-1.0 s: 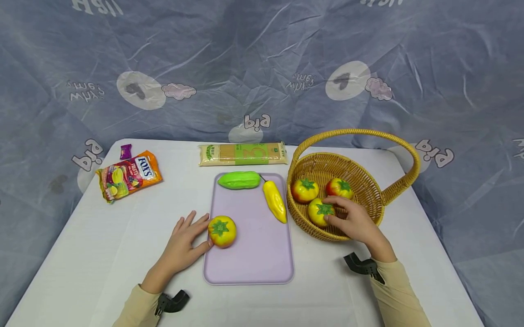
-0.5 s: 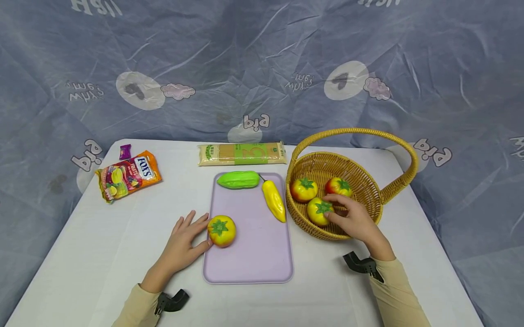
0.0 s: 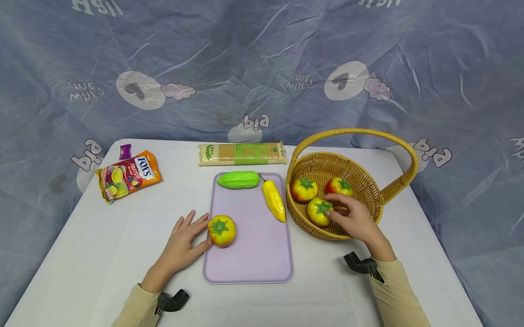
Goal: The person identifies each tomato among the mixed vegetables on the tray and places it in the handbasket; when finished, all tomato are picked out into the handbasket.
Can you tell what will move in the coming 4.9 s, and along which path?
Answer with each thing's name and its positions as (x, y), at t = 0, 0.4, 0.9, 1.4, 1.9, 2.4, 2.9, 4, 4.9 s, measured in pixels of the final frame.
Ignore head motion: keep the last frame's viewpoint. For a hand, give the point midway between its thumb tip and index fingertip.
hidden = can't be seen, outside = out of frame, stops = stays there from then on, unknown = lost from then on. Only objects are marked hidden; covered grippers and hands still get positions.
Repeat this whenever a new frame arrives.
right hand: (331, 206) (332, 204) (316, 198) (282, 208) (246, 222) (225, 236) (222, 241) stops

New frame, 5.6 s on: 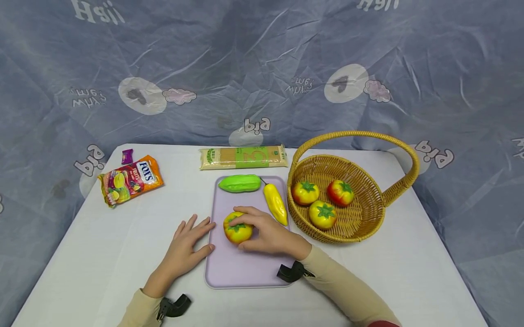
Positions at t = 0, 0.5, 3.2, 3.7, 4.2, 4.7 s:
yellow-red tomato with green top: (238, 228) (273, 216) (350, 202) (348, 203) stops
right hand: (240, 237) (275, 224) (354, 205) (352, 206) (351, 211) (352, 211)

